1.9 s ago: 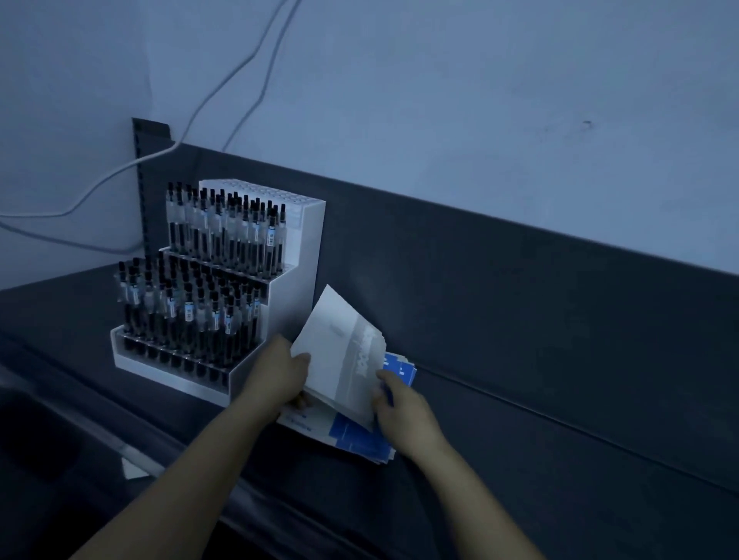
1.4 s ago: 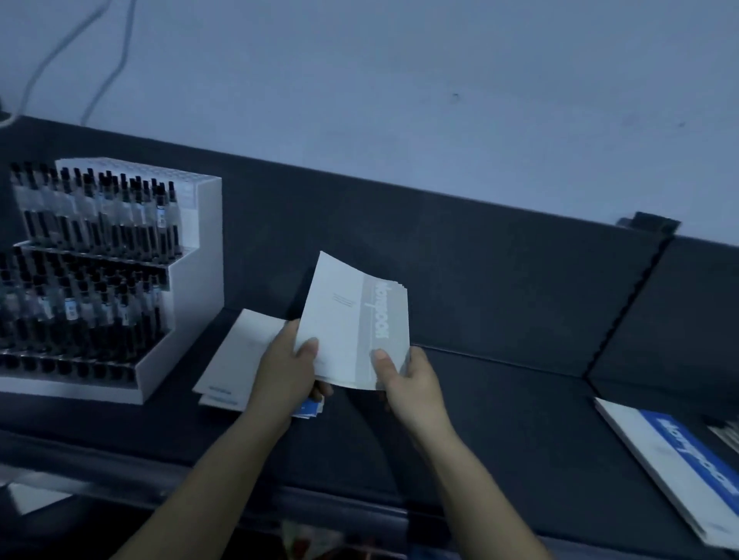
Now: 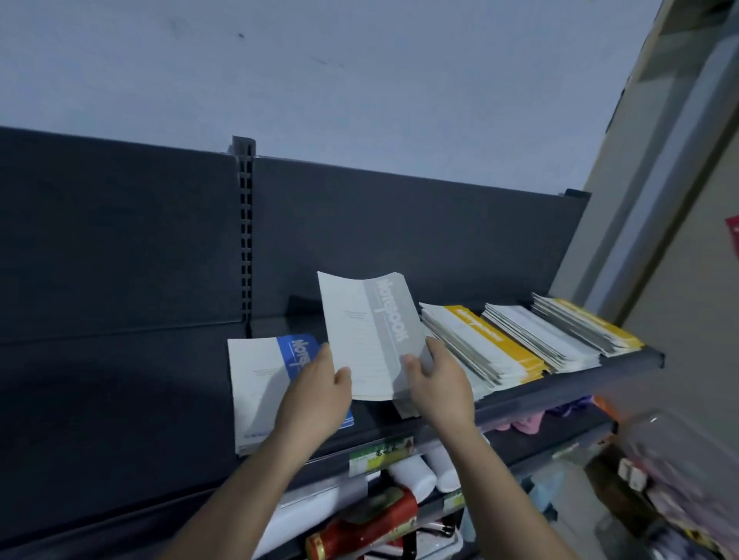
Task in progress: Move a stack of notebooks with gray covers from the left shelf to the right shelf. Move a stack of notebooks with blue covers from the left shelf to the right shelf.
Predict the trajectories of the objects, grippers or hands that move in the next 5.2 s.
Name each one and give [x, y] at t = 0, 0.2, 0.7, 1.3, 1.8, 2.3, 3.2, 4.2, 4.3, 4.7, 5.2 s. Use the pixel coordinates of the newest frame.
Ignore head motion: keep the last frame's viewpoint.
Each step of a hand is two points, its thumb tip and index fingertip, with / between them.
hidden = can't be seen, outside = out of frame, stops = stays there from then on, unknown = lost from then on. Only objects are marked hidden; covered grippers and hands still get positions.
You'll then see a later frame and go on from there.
thin stack of gray notebooks: [371, 335] [394, 332] [408, 358] [412, 351] stops
left hand: [339, 363]/[344, 356] [378, 357]/[372, 347] [405, 366]/[392, 369] [281, 370]/[266, 369] outside outside outside outside outside outside outside
right hand: [408, 350]/[415, 347] [434, 346]/[443, 339] [453, 356]/[458, 360] [365, 332]/[357, 318] [96, 418]/[100, 373] outside outside outside outside outside outside

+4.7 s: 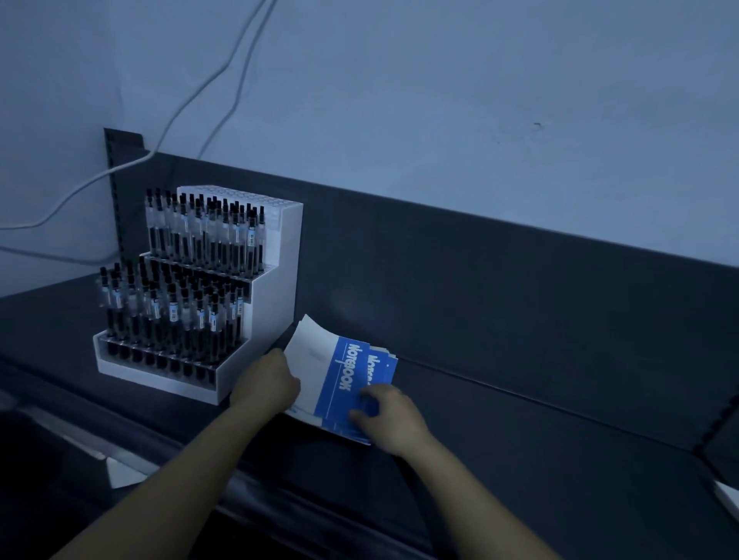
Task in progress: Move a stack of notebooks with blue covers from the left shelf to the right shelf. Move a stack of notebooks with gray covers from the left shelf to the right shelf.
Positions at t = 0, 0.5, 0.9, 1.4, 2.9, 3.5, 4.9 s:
stack of blue notebooks: [337, 379] [340, 373] [403, 362] [599, 432] outside stops
left hand: [290, 375]/[287, 373] [306, 373]/[310, 368] [367, 365]/[371, 340] [544, 424]/[579, 420] [638, 501]/[597, 481] [357, 424]/[340, 410] [303, 368]/[294, 356]
right hand: [350, 406]/[359, 385] [362, 394]/[370, 378] [444, 375]/[440, 404] [650, 457]/[644, 452] [714, 517]/[703, 485] [438, 441]/[441, 410] [370, 375]/[359, 360]

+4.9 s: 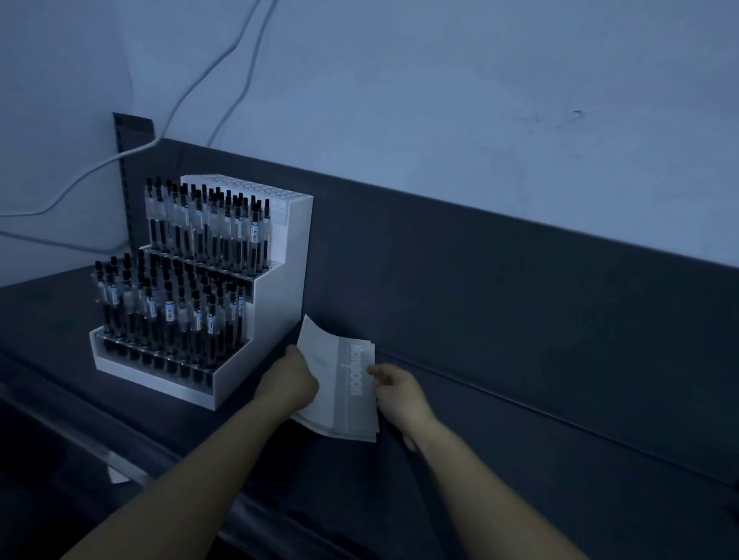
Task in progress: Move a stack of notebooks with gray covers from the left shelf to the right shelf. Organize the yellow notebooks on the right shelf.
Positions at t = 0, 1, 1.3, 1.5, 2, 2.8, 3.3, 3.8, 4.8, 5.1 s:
thin stack of gray notebooks: [335, 381] [614, 472] outside outside outside outside outside hidden outside outside
left hand: [307, 372]/[299, 359] [568, 472]/[578, 424] outside outside outside outside outside outside outside outside
right hand: [377, 384]/[367, 366] [688, 528]/[677, 499] outside outside outside outside outside outside outside outside

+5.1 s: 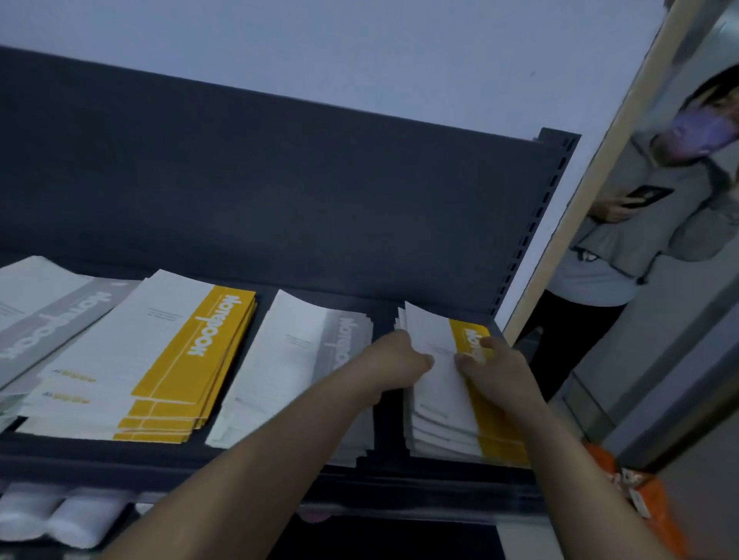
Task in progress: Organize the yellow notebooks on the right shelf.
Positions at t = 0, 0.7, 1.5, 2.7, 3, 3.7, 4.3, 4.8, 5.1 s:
stack of yellow notebooks: [460, 387] [468, 379] [506, 337] [512, 345] [512, 336] [477, 370] [477, 396] stops
thick stack of gray notebooks: [300, 387] [300, 387] [300, 387] [300, 387] [300, 387] [300, 387] [300, 387] [312, 377] [308, 379]
left hand: [432, 354]/[423, 353] [441, 332]/[437, 321] [493, 337]/[451, 295] [490, 369]/[439, 303] [471, 362]/[436, 317] [450, 349]/[421, 336] [447, 371]/[406, 357] [287, 362]/[258, 339] [286, 343]/[240, 322]
right hand: [457, 350]/[480, 339] [468, 343]/[493, 331] [523, 322]/[524, 308] [546, 299]/[567, 256] [525, 348]/[522, 322] [491, 352]/[491, 358] [481, 372]/[509, 356] [328, 346]/[346, 322] [347, 352]/[364, 339]

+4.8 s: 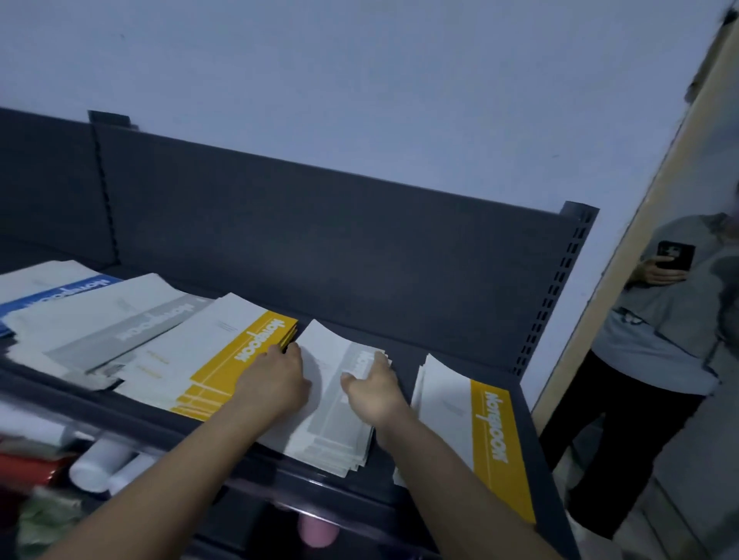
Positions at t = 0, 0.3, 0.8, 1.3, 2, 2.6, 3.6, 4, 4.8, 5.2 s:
thick stack of gray notebooks: [327, 395] [320, 396] [325, 351] [314, 333] [299, 339] [324, 338] [327, 345] [327, 388] [326, 400] [325, 402]
left hand: [309, 378]/[290, 356] [311, 362]/[280, 341] [312, 344]/[312, 319] [312, 345]/[316, 303] [324, 360]/[320, 318] [324, 366]/[319, 317] [322, 372]/[324, 349] [325, 396]/[306, 367] [318, 399]/[307, 363] [319, 400]/[306, 370]
right hand: [343, 369]/[365, 354] [360, 379]/[380, 372] [346, 336]/[382, 347] [341, 320]/[373, 314] [313, 283]/[342, 262] [332, 330]/[363, 325] [353, 348]/[375, 348] [353, 383]/[387, 385] [349, 399]/[381, 397] [349, 401]/[376, 403]

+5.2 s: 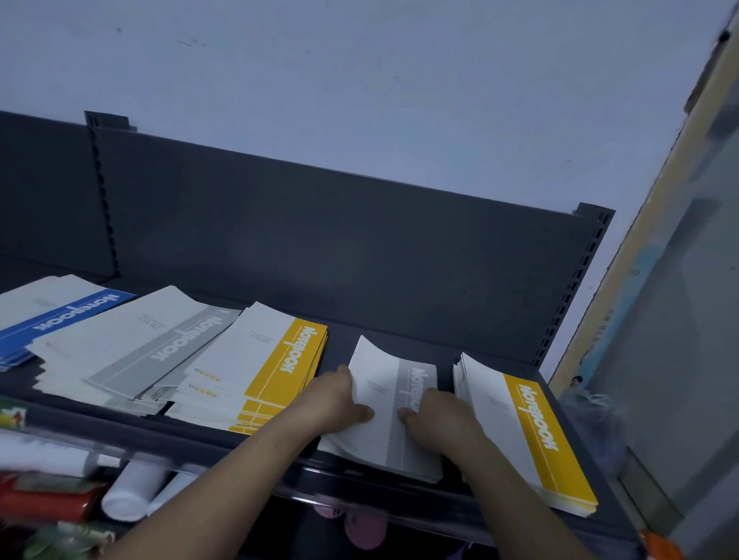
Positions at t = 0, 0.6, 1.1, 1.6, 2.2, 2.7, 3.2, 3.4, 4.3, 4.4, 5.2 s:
thick stack of gray notebooks: [387, 409] [363, 399] stops
stack of yellow notebooks: [252, 367] [254, 370] [262, 371] [258, 368] [271, 304] [260, 323] [255, 328] [252, 326] [266, 318] [269, 319] [269, 331]
left hand: [374, 406]/[351, 377] [231, 353]/[215, 333] [236, 356]/[226, 343] [224, 346]/[222, 338] [244, 305]/[238, 289] [252, 324]/[250, 286] [255, 332]/[253, 293] [258, 329]/[251, 286] [257, 340]/[248, 292] [258, 350]/[251, 305] [253, 325]/[256, 328]
right hand: [401, 405]/[422, 404] [266, 348]/[294, 326] [289, 357]/[299, 355] [272, 353]/[283, 357] [280, 311]/[301, 292] [276, 285]/[302, 291] [185, 279]/[226, 230] [192, 273]/[238, 229] [290, 298]/[298, 300] [292, 310]/[295, 304] [301, 325]/[305, 320]

